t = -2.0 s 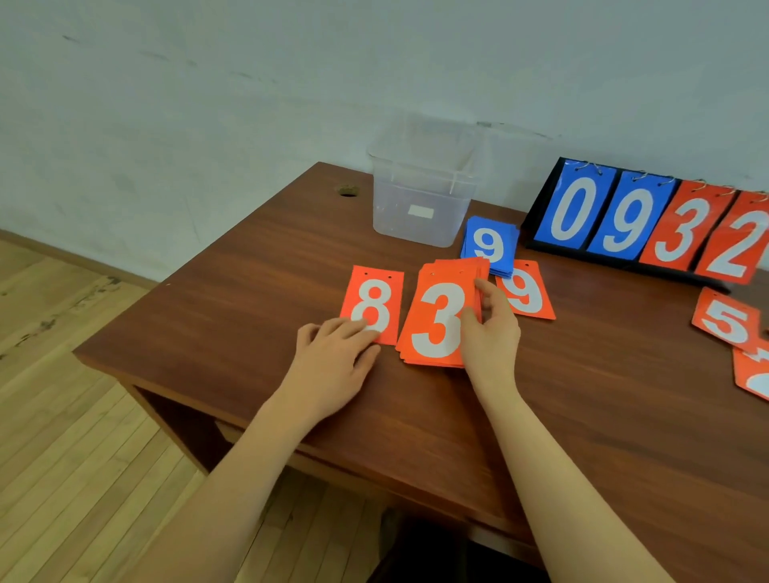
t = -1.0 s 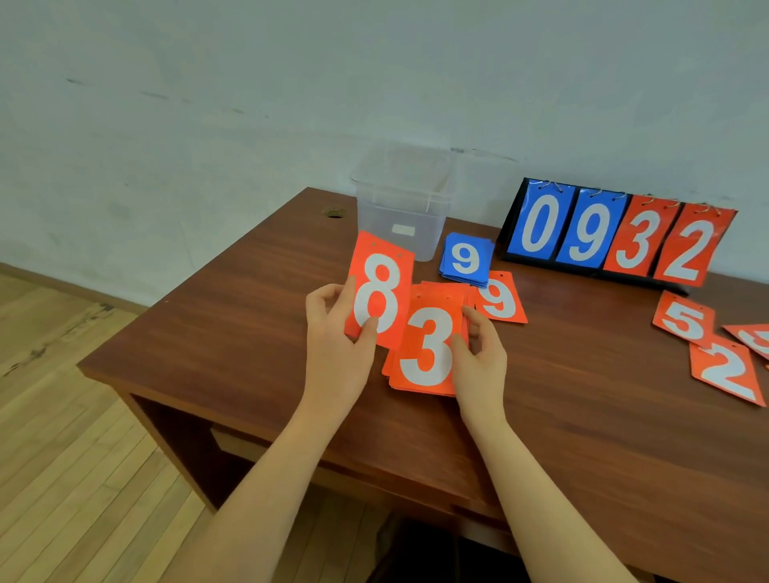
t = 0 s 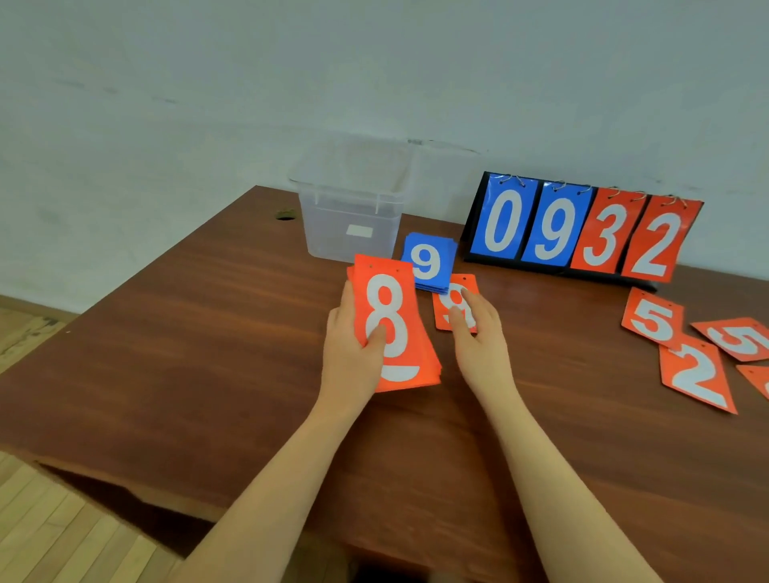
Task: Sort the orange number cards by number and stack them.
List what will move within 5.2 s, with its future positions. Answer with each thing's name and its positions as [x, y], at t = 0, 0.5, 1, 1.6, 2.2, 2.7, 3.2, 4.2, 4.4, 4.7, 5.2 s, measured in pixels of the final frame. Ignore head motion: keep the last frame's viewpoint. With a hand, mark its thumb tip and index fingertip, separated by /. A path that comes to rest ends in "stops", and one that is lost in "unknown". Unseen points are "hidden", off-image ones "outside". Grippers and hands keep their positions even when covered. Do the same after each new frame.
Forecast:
stack of orange number cards: [396, 334] [415, 363] [446, 395] [462, 402] [604, 362] [601, 362] [604, 361] [601, 325] [585, 319] [574, 341] [573, 399]
orange number 8 card: [387, 313] [406, 341] [437, 375] [455, 380] hidden hidden hidden hidden hidden hidden hidden
orange number 9 card: [455, 302] [477, 354] [501, 396] [555, 374] [614, 357] [605, 357] [608, 358] hidden hidden hidden hidden
orange number 2 card: [696, 373] [696, 373] [696, 373] [696, 373] [696, 373] [654, 371] [638, 390] [597, 323] [581, 319] [570, 341] [568, 394]
orange number 5 card: [652, 317] [652, 317] [652, 317] [652, 317] [652, 317] [652, 317] [652, 317] [648, 312] [643, 314] [632, 337] [627, 409]
left hand: [383, 312]/[351, 278] [400, 340]/[366, 300] [433, 372]/[399, 325] [456, 381]/[419, 331] [598, 350]/[562, 299] [585, 349]/[561, 306] [591, 348]/[564, 306] [590, 311]/[560, 274] [572, 306]/[544, 269] [562, 324]/[532, 289] [554, 375]/[531, 332]
right hand: [454, 305]/[464, 283] [484, 374]/[482, 376] [506, 412]/[544, 387] [579, 387]/[609, 362] [666, 386]/[677, 364] [667, 389]/[656, 384] [645, 397]/[692, 387] [640, 330]/[658, 313] [615, 321]/[626, 306] [624, 345]/[613, 345] [637, 428]/[648, 427]

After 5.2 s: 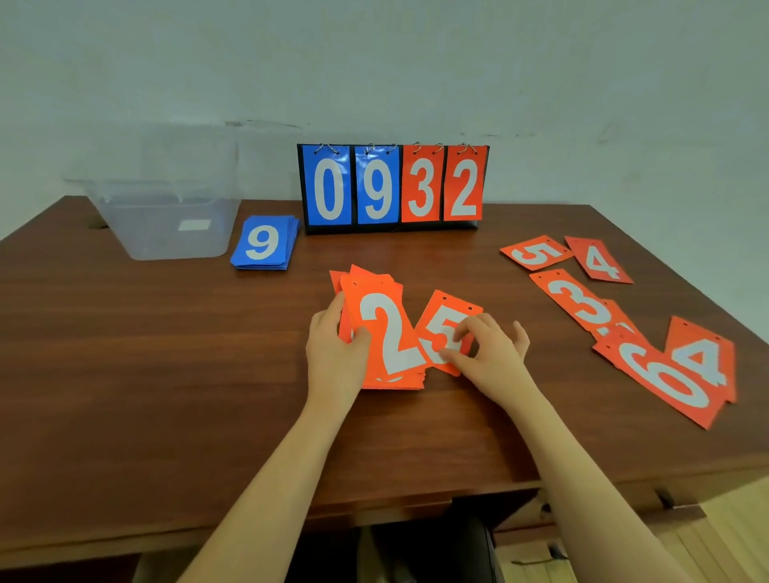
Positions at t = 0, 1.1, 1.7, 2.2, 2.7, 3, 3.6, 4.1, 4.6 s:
stack of orange number cards: [380, 333] [385, 338] [465, 337] [509, 341] [474, 346] [483, 347] [478, 338] [462, 339] [440, 353]
orange number 5 card: [446, 331] [448, 331] [488, 329] [520, 335] [483, 343] [493, 346] hidden hidden hidden
orange number 6 card: [661, 376] [661, 376] [661, 376] [660, 373] [541, 361] [541, 362] [500, 323] [467, 332] [445, 350]
orange number 9 card: [618, 323] [618, 323] [618, 323] [618, 323] [618, 323] [618, 323] [618, 323] [549, 336] [506, 370]
left hand: [358, 316]/[338, 284] [362, 324]/[343, 292] [454, 321]/[426, 284] [494, 327]/[469, 292] [457, 332]/[438, 295] [468, 330]/[448, 294] [462, 319]/[442, 282] [445, 328]/[421, 291] [424, 343]/[400, 303]
right hand: [443, 343]/[452, 340] [447, 345]/[476, 315] [501, 331]/[521, 313] [600, 348]/[600, 344] [536, 350]/[569, 329] [537, 360]/[578, 343] [533, 328]/[545, 306] [530, 350]/[529, 331] [503, 367]/[516, 340]

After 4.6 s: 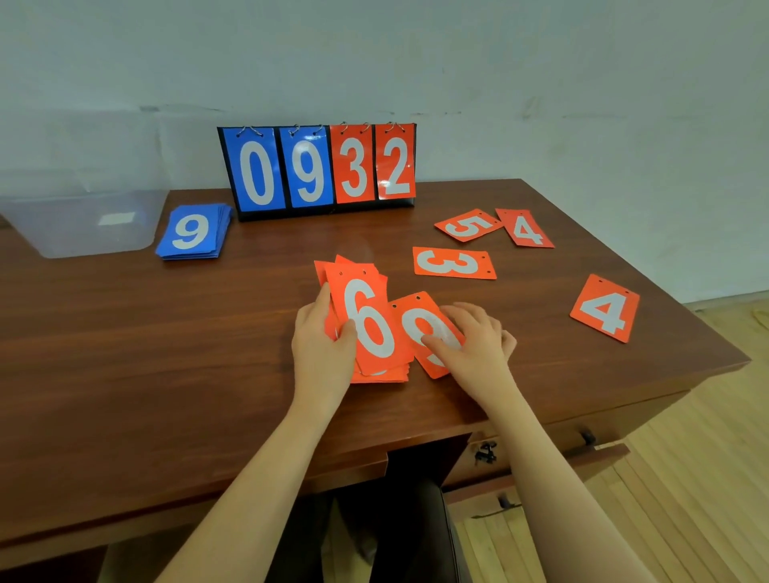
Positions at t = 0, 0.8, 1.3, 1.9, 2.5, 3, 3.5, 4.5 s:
stack of orange number cards: [364, 322] [358, 330] [351, 322] [379, 291] [350, 300] [346, 324] [332, 324] [469, 305]
orange number 9 card: [429, 333] [425, 331] [432, 303] [383, 288] [353, 299] [352, 321] [338, 322] hidden
orange number 3 card: [454, 263] [454, 263] [454, 263] [454, 263] [412, 284] [408, 329] [404, 320] [478, 295]
left hand: [347, 313]/[323, 278] [340, 317]/[318, 283] [333, 310]/[310, 276] [362, 280]/[335, 250] [331, 288]/[312, 260] [324, 309]/[306, 279] [311, 309]/[293, 278] [449, 289]/[426, 260]
right hand: [426, 330]/[440, 305] [421, 340]/[454, 323] [455, 305]/[469, 282] [421, 280]/[436, 259] [412, 300]/[404, 300] [408, 332]/[446, 317] [411, 329]/[434, 296] [541, 301]/[560, 294]

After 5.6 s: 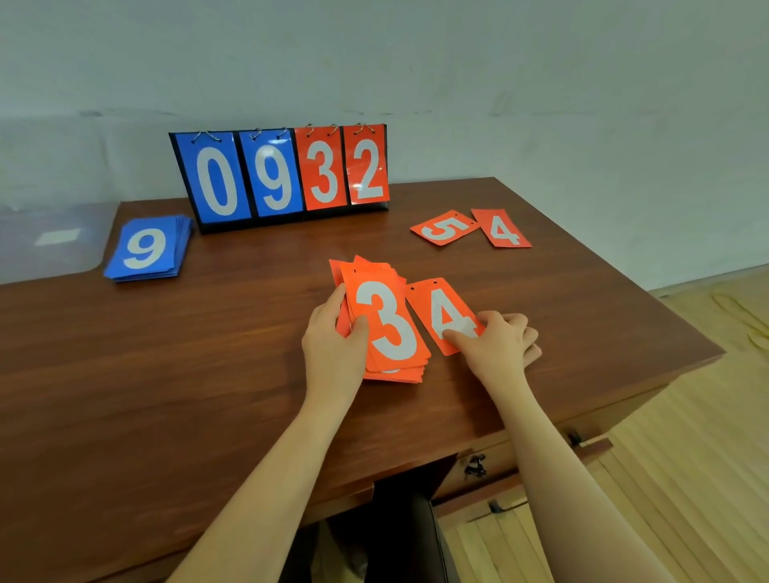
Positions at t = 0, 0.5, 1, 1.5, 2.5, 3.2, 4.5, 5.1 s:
stack of orange number cards: [382, 321] [369, 318] [395, 259] [367, 254] [318, 330] [310, 332] [414, 243] [347, 323]
orange number 4 card: [445, 314] [433, 287] [400, 254] [370, 249] [321, 324] [313, 327] hidden hidden
orange number 5 card: [445, 227] [445, 227] [445, 227] [439, 231] [386, 318] [393, 308] [418, 237] [353, 314]
orange number 4 card: [501, 228] [501, 228] [501, 228] [501, 228] [501, 228] [501, 228] [482, 233] [414, 310]
left hand: [359, 304]/[340, 278] [343, 302]/[326, 274] [380, 248]/[352, 222] [350, 243]/[338, 220] [289, 317]/[267, 283] [280, 318]/[257, 284] [398, 235]/[380, 212] [325, 317]/[299, 284]
right hand: [447, 326]/[481, 314] [454, 298]/[474, 272] [434, 252]/[442, 240] [417, 261]/[424, 249] [379, 327]/[425, 313] [404, 315]/[420, 284] [466, 252]/[473, 247] [416, 335]/[405, 324]

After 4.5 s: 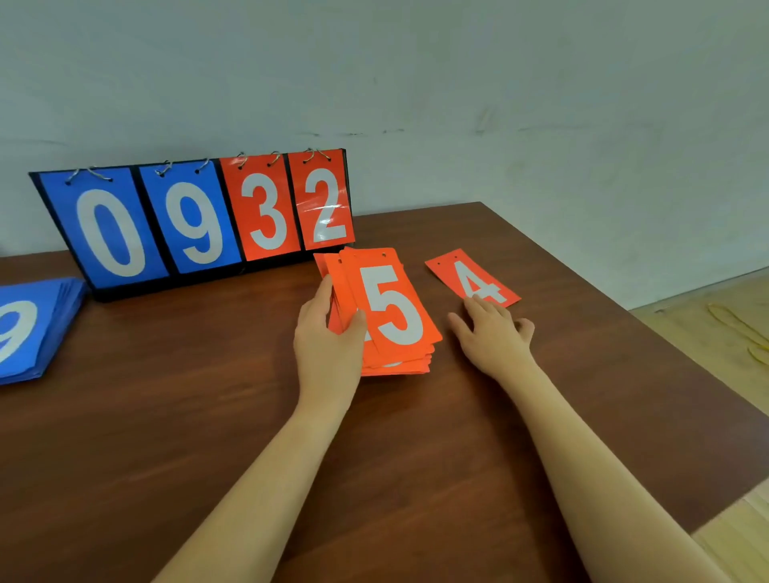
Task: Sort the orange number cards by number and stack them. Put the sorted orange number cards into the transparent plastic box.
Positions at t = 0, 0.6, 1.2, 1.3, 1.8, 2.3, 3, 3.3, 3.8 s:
stack of orange number cards: [382, 314] [270, 476] [248, 517] [233, 525] outside outside outside outside outside
orange number 5 card: [388, 303] [281, 461] [260, 501] [244, 511] [147, 553] hidden hidden hidden hidden
orange number 4 card: [472, 281] [382, 425] [384, 422] [381, 428] [273, 443] [105, 559] hidden hidden hidden
left hand: [358, 305]/[334, 271] [238, 465]/[199, 407] [215, 505]/[181, 442] [198, 520]/[173, 461] [84, 560]/[29, 486] outside [247, 570]/[249, 505] [205, 565]/[184, 488] [151, 562]/[169, 507]
right hand: [454, 311]/[462, 300] [385, 476]/[370, 450] [389, 451]/[414, 389] [402, 450]/[414, 393] [286, 494]/[331, 428] [179, 550]/[240, 443] [346, 476]/[350, 492] [328, 485]/[353, 466] [316, 499]/[308, 512]

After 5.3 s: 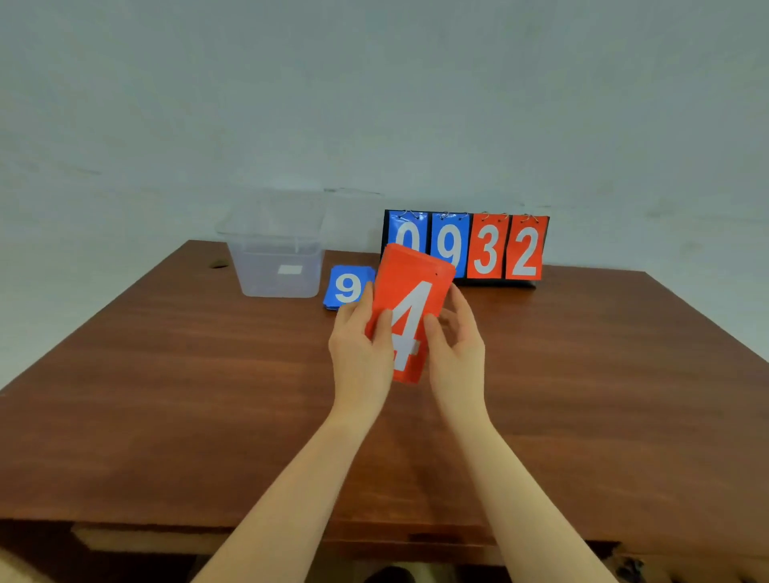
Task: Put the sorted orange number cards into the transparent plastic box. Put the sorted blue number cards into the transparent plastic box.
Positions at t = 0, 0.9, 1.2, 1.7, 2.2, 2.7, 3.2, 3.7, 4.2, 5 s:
stack of orange number cards: [406, 313] [290, 164] [271, 203] [276, 259] [284, 259] stops
stack of blue number cards: [348, 287] [348, 287] [348, 287] [348, 287] [348, 287] [346, 283] [344, 304] [336, 322] [338, 325] [363, 300]
left hand: [386, 305]/[368, 275] [246, 178]/[240, 175] [231, 202]/[235, 199] [234, 214]/[233, 202] [247, 202]/[250, 201] [337, 282]/[338, 277] [331, 307]/[328, 314] [320, 315]/[310, 296] [324, 318]/[314, 289] [325, 303]/[341, 267]
right hand: [429, 311]/[444, 282] [314, 169]/[305, 139] [288, 205]/[267, 187] [279, 251]/[264, 250] [281, 188]/[282, 184] [349, 262]/[351, 249] [338, 287]/[345, 268] [342, 305]/[364, 283] [341, 310]/[363, 289] [369, 276]/[392, 266]

